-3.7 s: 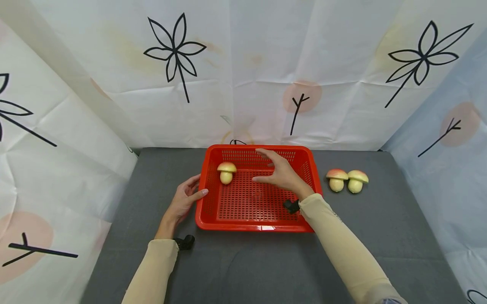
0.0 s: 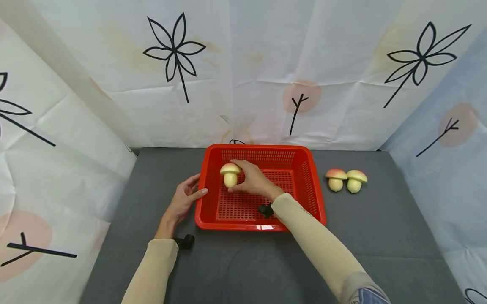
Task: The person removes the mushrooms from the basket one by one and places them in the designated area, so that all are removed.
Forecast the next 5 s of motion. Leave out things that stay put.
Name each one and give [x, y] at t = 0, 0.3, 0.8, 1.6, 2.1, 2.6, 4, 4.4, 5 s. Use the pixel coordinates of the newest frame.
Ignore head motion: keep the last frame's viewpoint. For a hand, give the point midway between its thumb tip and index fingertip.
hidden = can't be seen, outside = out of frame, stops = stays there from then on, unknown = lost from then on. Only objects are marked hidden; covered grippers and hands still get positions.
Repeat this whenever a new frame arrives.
yellow toy mushroom with a reddish cap: [231, 174] [233, 172] [240, 173] [262, 173] [281, 171] [298, 170] [352, 171] [362, 172] [378, 175]
right hand: [227, 176] [231, 174] [238, 175] [259, 176] [279, 174] [297, 173] [352, 173] [363, 173] [377, 175]

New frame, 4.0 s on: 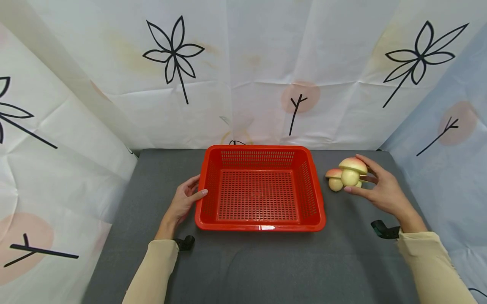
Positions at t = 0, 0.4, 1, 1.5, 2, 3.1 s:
yellow toy mushroom with a reddish cap: [352, 171] [362, 172] [377, 175] [383, 178] [377, 185] [375, 183]
right hand: [352, 173] [362, 173] [376, 174] [383, 178] [378, 185] [375, 183]

